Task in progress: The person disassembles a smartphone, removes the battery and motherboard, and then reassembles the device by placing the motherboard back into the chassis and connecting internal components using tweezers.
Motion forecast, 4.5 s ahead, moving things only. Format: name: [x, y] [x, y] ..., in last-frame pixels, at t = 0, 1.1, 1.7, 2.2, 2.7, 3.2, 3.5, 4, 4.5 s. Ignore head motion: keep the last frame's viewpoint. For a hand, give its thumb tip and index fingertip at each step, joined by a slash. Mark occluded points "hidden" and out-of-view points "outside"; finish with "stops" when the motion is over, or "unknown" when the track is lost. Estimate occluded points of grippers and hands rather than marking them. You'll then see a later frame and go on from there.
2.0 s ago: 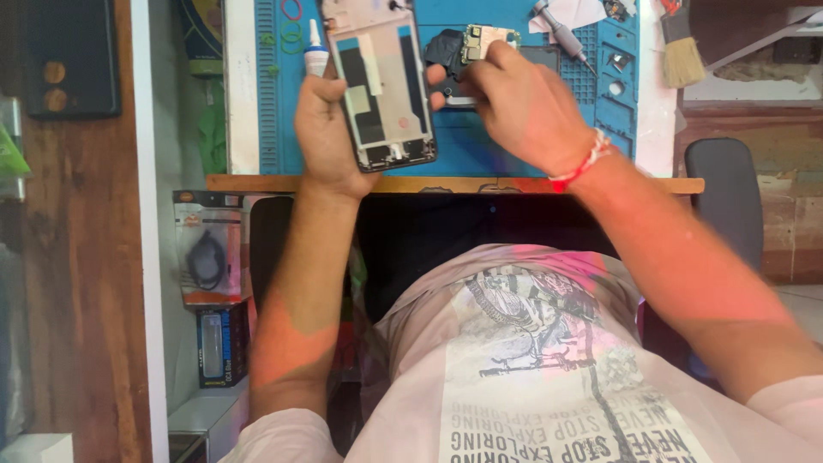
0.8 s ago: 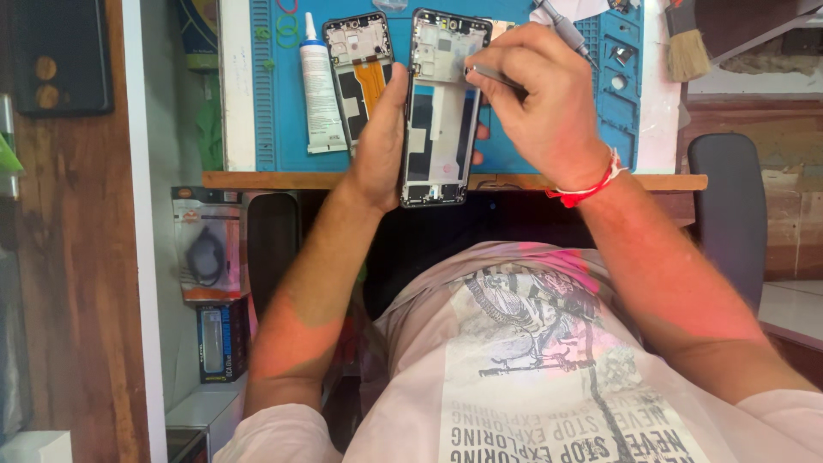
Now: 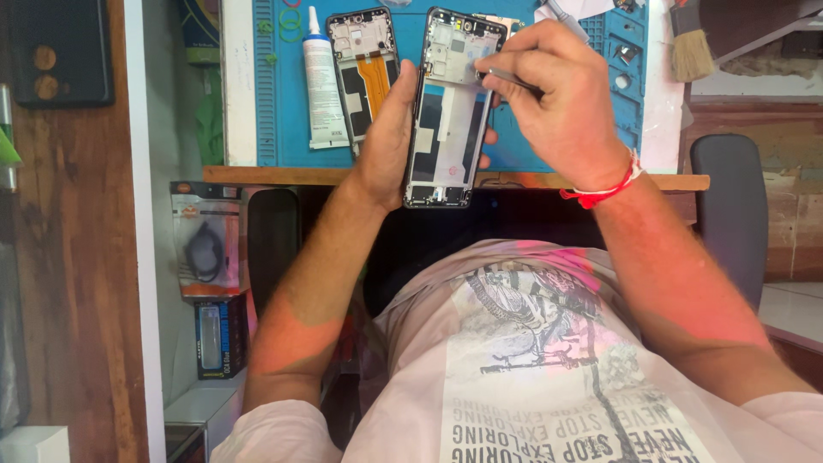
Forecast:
phone chassis with silver interior and blue tabs: [453, 109] [464, 115] [472, 125] [472, 123] [472, 124] [468, 121] [463, 118] [320, 61] [351, 71]
metal tweezers: [512, 80] [540, 69] [560, 56] [550, 67] [625, 63] [585, 113] [597, 117] [584, 119] [450, 84]
left hand: [400, 64]/[484, 86] [414, 70]/[495, 92] [409, 70]/[506, 84] [412, 70]/[507, 87] [413, 71]/[502, 77] [409, 70]/[497, 79] [401, 65]/[493, 74] [230, 22]/[327, 1] [262, 30]/[367, 11]
right hand: [491, 80]/[487, 69] [492, 88]/[513, 28] [529, 77]/[513, 64] [509, 88]/[513, 47] [609, 38]/[576, 53] [573, 94]/[553, 97] [557, 110]/[567, 122] [540, 97]/[529, 80] [445, 100]/[441, 85]

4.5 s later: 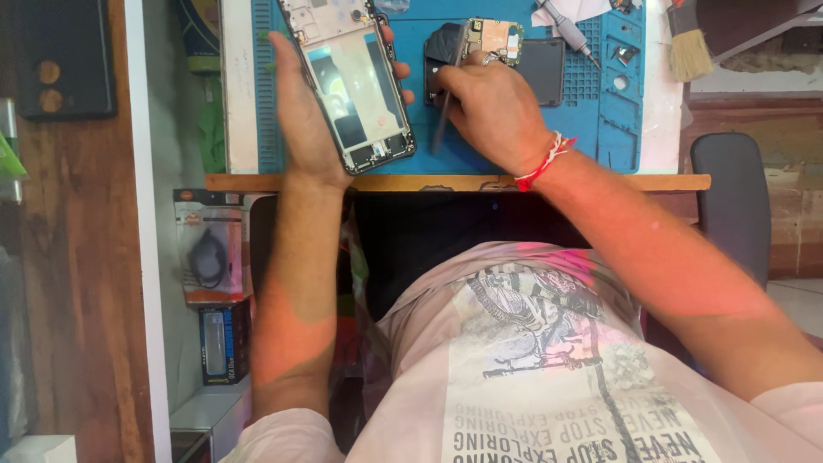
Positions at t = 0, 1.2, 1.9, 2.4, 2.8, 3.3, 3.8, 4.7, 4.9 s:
phone chassis with silver interior and blue tabs: [352, 77] [376, 80] [435, 105] [467, 125] [469, 128] [469, 130] [469, 130] [482, 139] [485, 141]
metal tweezers: [450, 87] [473, 67] [530, 72] [540, 76] [534, 90] [533, 96] [544, 82] [560, 86] [565, 94]
left hand: [264, 38]/[367, 17] [301, 41]/[403, 34] [376, 58]/[464, 62] [414, 80]/[499, 103] [420, 80]/[504, 109] [420, 81]/[506, 112] [423, 84]/[504, 109] [440, 101]/[497, 78] [440, 95]/[513, 98]
right hand: [446, 104]/[442, 89] [462, 83]/[457, 69] [510, 52]/[531, 37] [516, 62]/[523, 61] [515, 70]/[515, 65] [518, 72]/[515, 64] [514, 66]/[521, 57] [515, 74]/[528, 52] [521, 75]/[534, 52]

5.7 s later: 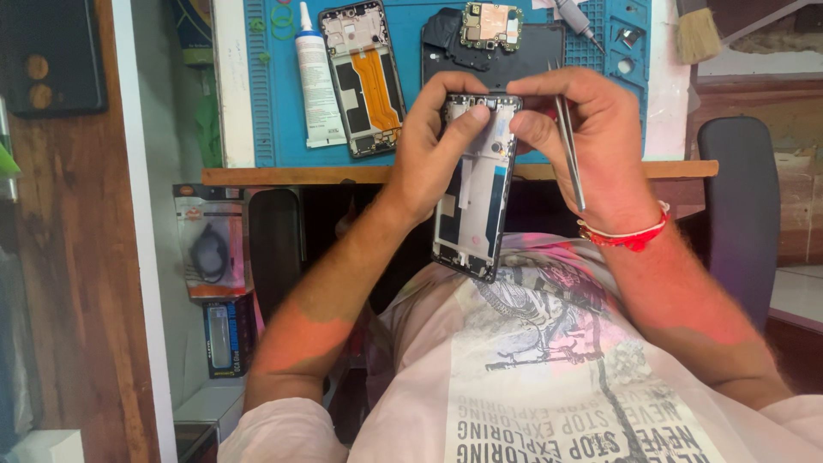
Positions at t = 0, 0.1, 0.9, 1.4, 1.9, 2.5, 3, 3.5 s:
phone chassis with silver interior and blue tabs: [476, 183] [474, 187] [473, 187] [470, 186] [467, 189] [465, 188] [464, 186] [464, 157]
metal tweezers: [567, 139] [563, 145] [562, 146] [559, 147] stops
left hand: [481, 111]/[482, 92] [481, 114]/[484, 100] [472, 116]/[480, 104] [474, 115]/[478, 104] [480, 120]/[476, 107] [473, 119]/[474, 106] [473, 117]/[472, 104] [434, 103]/[449, 75]
right hand: [511, 123]/[516, 92] [506, 131]/[514, 99] [505, 133]/[513, 104] [503, 136]/[511, 105] [500, 139]/[508, 108] [497, 144]/[503, 111] [500, 137]/[505, 106] [505, 118]/[507, 103]

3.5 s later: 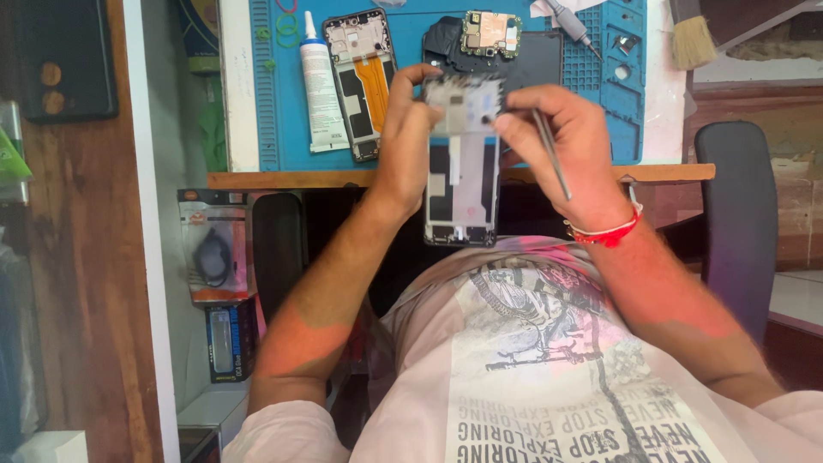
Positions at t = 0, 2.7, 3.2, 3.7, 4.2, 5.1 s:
phone chassis with silver interior and blue tabs: [463, 161] [483, 139] [475, 130] [430, 117] [431, 116] [444, 116]
metal tweezers: [550, 152] hidden [747, 209] [557, 35] [539, 37] [556, 34]
phone motherboard with cameras: [491, 33] [491, 33] [491, 33] [491, 33] [487, 44] [486, 77]
left hand: [433, 108]/[448, 80] [478, 138]/[466, 101] [465, 129]/[453, 92] [417, 110]/[400, 76] [418, 108]/[401, 74] [441, 91]/[449, 80]

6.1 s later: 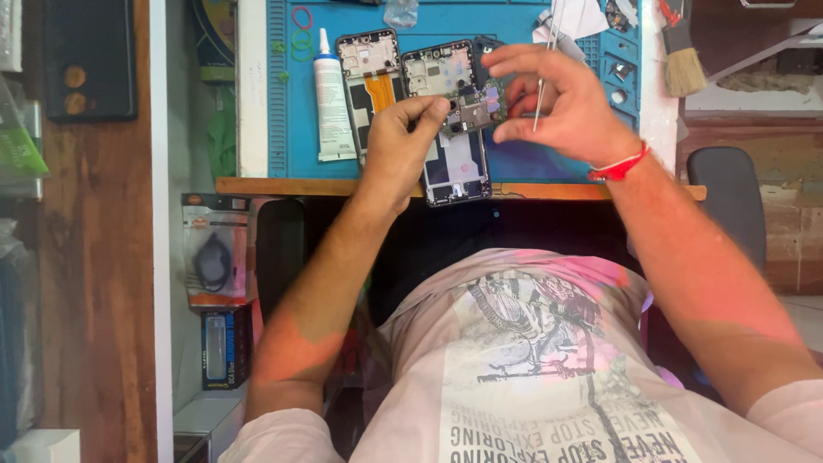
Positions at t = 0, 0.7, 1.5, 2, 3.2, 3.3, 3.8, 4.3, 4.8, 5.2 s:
phone chassis with silver interior and blue tabs: [446, 125] [446, 125] [471, 149] [468, 144] [470, 144] [470, 144] [470, 141] [472, 138] stops
metal tweezers: [547, 68] [543, 83] [588, 58] [582, 58] [546, 85] [547, 86] [551, 94] [560, 90] [556, 101] [558, 103]
phone motherboard with cameras: [475, 109] [474, 109] [523, 32] [515, 36] [470, 94] [470, 93] [470, 89] [475, 88] stops
left hand: [445, 105]/[453, 105] [438, 98]/[455, 113] [464, 139]/[452, 70] [461, 133]/[436, 64] [462, 124]/[438, 62] [463, 123]/[438, 62] [464, 117]/[437, 57] [461, 113]/[440, 54] [462, 111]/[442, 52] [460, 108]/[447, 50]
right hand: [498, 138]/[494, 76] [492, 130]/[494, 90] [539, 65]/[556, 44] [533, 69]/[548, 42] [486, 125]/[499, 97] [487, 124]/[500, 96] [490, 117]/[502, 96] stops

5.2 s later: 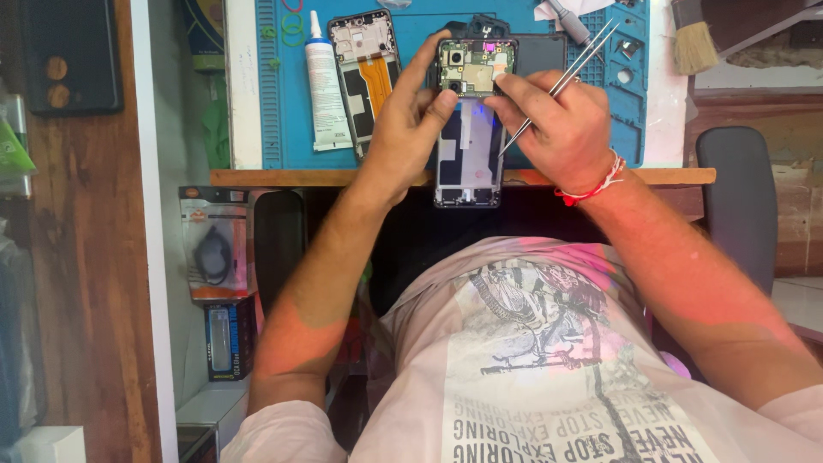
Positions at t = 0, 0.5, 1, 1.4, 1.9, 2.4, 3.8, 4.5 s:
phone chassis with silver interior and blue tabs: [472, 122] [469, 125] [468, 126] [466, 128] [465, 133] [467, 135] [475, 153] [470, 172]
metal tweezers: [558, 86] [554, 90] [551, 91] [551, 94] [555, 94] [557, 98] [553, 123] [540, 135]
phone motherboard with cameras: [475, 68] [472, 72] [471, 75] [469, 77] [471, 82] [475, 84] [485, 105] [476, 132]
left hand: [457, 94]/[441, 33] [442, 83]/[446, 37] [443, 87]/[445, 40] [442, 86]/[447, 43] [439, 88]/[444, 47] [446, 89]/[449, 50] [445, 107]/[457, 69] [471, 113]/[471, 107]
right hand: [489, 103]/[503, 79] [489, 103]/[500, 84] [486, 110]/[502, 89] [483, 112]/[499, 93] [481, 120]/[499, 103] [483, 120]/[503, 107] [507, 105]/[514, 98] [496, 131]/[505, 115]

